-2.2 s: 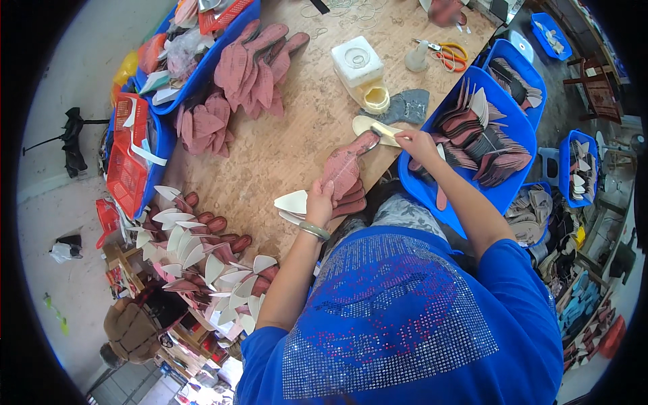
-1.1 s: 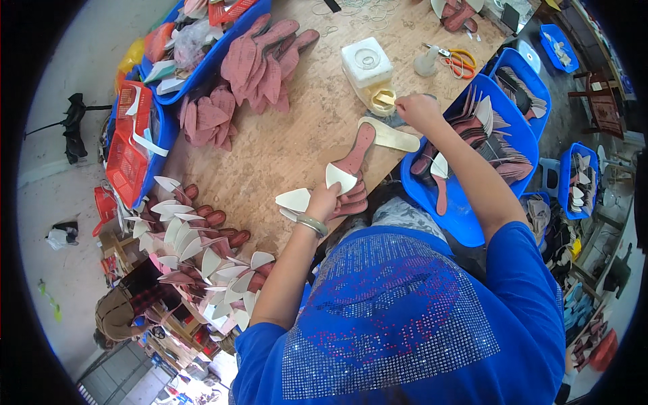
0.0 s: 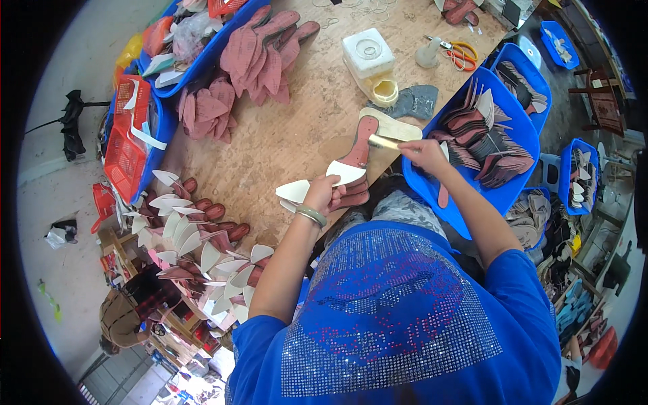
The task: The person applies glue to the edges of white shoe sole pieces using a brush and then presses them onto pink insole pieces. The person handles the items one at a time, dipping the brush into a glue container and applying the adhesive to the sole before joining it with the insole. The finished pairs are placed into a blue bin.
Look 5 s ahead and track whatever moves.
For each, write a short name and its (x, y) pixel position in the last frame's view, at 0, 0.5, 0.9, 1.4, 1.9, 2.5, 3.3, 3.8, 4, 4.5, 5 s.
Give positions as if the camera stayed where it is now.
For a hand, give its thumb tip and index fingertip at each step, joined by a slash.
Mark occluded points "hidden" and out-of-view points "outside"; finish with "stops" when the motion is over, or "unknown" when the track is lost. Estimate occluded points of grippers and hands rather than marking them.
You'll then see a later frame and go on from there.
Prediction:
cream-handled glue brush: (390, 144) (380, 121) (365, 155) (374, 143) (397, 125) (365, 168) (328, 137) (348, 110) (370, 119) (407, 119) (397, 118)
pink insole with white toe: (354, 158) (357, 159) (357, 160) (358, 158) (359, 158) (339, 153) (318, 158) (305, 168) (240, 148) (191, 108) (192, 108)
left hand: (339, 177)/(341, 179) (343, 179)/(346, 182) (344, 179)/(348, 181) (343, 178)/(347, 179) (343, 177)/(346, 178) (326, 182)/(330, 183) (306, 193)/(311, 190) (287, 200)/(291, 195) (235, 182)/(237, 180) (199, 130)/(194, 120) (299, 205)/(301, 184)
right hand: (405, 151)/(403, 147) (391, 124)/(389, 123) (380, 160)/(377, 156) (389, 149)/(387, 145) (405, 133)/(405, 131) (386, 174)/(382, 166) (352, 148)/(348, 141) (369, 117)/(368, 111) (390, 125)/(388, 120) (427, 131)/(425, 125) (419, 127)/(416, 122)

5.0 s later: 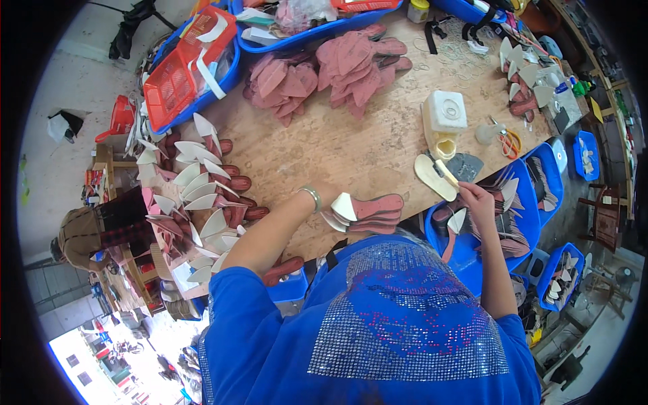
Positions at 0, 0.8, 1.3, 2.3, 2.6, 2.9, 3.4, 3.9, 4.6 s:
cream-handled glue brush: (449, 175) (461, 163) (451, 151) (451, 158) (452, 180) (422, 202) (434, 187) (433, 174) (432, 177)
pink insole with white toe: (366, 208) (396, 187) (400, 189) (398, 192) (396, 191) (391, 186) (387, 183) (394, 187) (394, 190)
left hand: (329, 213)/(337, 195) (385, 195)/(387, 193) (394, 196)/(398, 195) (390, 206)/(394, 205) (386, 204)/(390, 199) (383, 199)/(387, 196) (376, 195)/(380, 196) (380, 194)/(379, 181) (381, 199)/(380, 196)
right hand: (463, 190)/(461, 185) (470, 174)/(470, 170) (457, 158)/(457, 160) (456, 170)/(455, 167) (459, 190)/(457, 187) (437, 216)/(434, 211) (442, 201)/(441, 197) (440, 186)/(439, 183) (441, 185)/(440, 182)

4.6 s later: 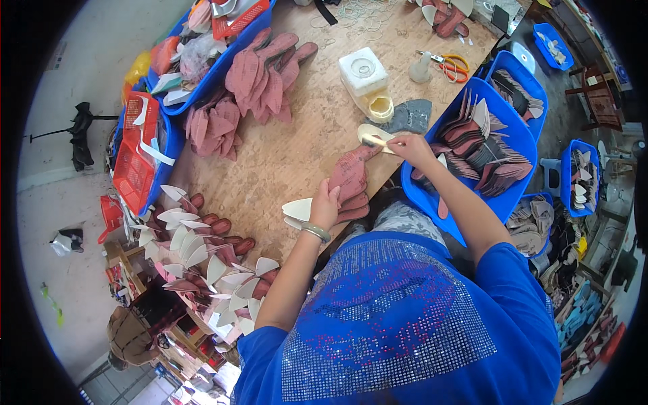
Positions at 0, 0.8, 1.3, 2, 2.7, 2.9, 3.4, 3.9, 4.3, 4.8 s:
cream-handled glue brush: (380, 142) (394, 116) (394, 113) (392, 162) (377, 150) (366, 172) (371, 158) (398, 148) (382, 187) (364, 160)
pink insole with white toe: (350, 171) (351, 166) (361, 170) (359, 173) (358, 176) (360, 177) (360, 177) (362, 180) (362, 178) (350, 175)
left hand: (337, 187)/(337, 184) (355, 187)/(354, 184) (346, 188)/(355, 195) (342, 189)/(348, 195) (343, 192)/(348, 198) (345, 193)/(350, 198) (345, 195)/(351, 200) (346, 194)/(351, 199) (346, 194)/(352, 199) (335, 196)/(342, 200)
right hand: (391, 146)/(391, 142) (405, 123)/(405, 120) (406, 125)/(406, 123) (405, 167)/(404, 163) (391, 154)/(389, 152) (382, 175)/(379, 171) (386, 162)/(384, 157) (410, 158)/(408, 152) (399, 190)/(396, 187) (381, 170)/(379, 164)

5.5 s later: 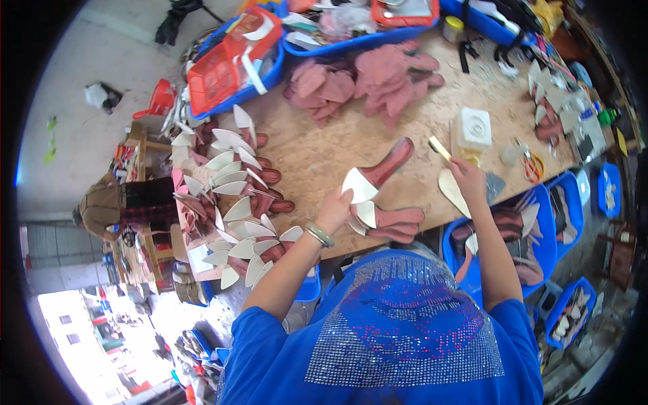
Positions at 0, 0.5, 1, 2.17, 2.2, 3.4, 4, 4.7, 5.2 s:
cream-handled glue brush: (442, 152) (463, 167) (471, 181) (475, 169) (475, 169) (439, 200) (456, 189) (463, 201) (439, 209)
pink insole with white toe: (375, 175) (298, 77) (313, 70) stops
pink insole with white toe: (388, 217) (388, 217) (388, 217) (421, 204) (421, 205) (415, 198) stops
left hand: (351, 190)/(353, 197) (289, 101)/(288, 82) (357, 204)/(368, 183) (407, 210)/(411, 211) (407, 211)/(410, 212) (401, 205)/(402, 209) (402, 199)/(404, 193) (401, 202)/(401, 199) (405, 204)/(406, 208)
right hand: (453, 164)/(454, 161) (474, 186)/(474, 179) (481, 198)/(481, 194) (479, 179)/(480, 179) (479, 180)/(480, 179) (448, 216)/(448, 210) (460, 201)/(461, 199) (468, 211)/(467, 210) (446, 227)/(445, 222)

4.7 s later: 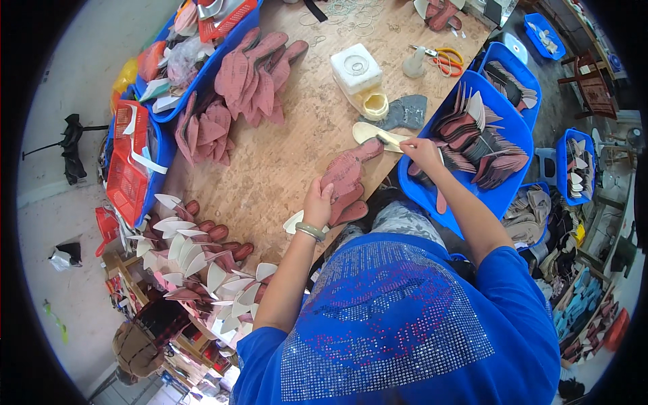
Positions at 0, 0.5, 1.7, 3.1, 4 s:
cream-handled glue brush: (393, 141) (366, 170) (394, 128) (363, 171) (389, 176)
pink insole with white toe: (345, 169) (342, 169) (356, 170) (361, 173) (362, 176)
left hand: (331, 184)/(330, 181) (334, 185)/(338, 187) (341, 191)/(347, 198) (344, 189)/(347, 199) (347, 190)/(351, 194)
right hand: (403, 147)/(403, 146) (385, 183)/(382, 177) (405, 132)/(407, 132) (380, 174)/(379, 170) (407, 186)/(406, 181)

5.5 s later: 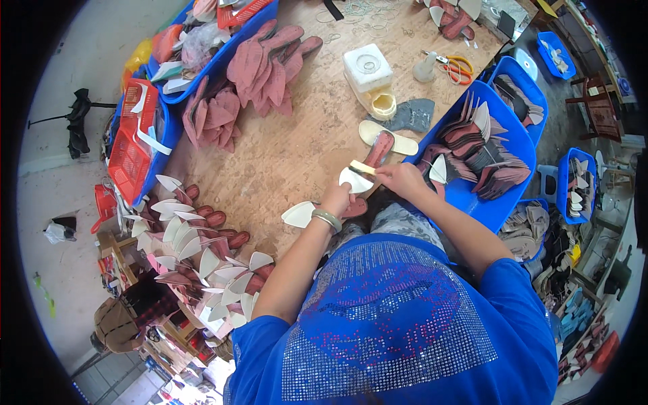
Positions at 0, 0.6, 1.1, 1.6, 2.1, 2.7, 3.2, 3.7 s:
cream-handled glue brush: (368, 169) (380, 142) (333, 121) (300, 167) (352, 133) (381, 130) (408, 127) (389, 104)
pink insole with white toe: (366, 169) (354, 171) (296, 177) (242, 164) (181, 127) (187, 123) stops
pink insole with white toe: hidden hidden (334, 205) (334, 205) (334, 205) (334, 205) (324, 205) (353, 171)
left hand: (349, 185)/(353, 191) (336, 188)/(341, 193) (285, 204)/(291, 207) (246, 192)/(253, 195) (195, 148)/(184, 136) (309, 232)/(310, 201) (312, 223)/(314, 212) (346, 180)/(352, 177)
right hand: (379, 174)/(380, 172) (394, 152)/(395, 149) (352, 127)/(351, 122) (321, 168)/(318, 162) (375, 141)/(373, 135) (402, 142)/(398, 137) (422, 136)/(422, 131) (397, 110)/(400, 110)

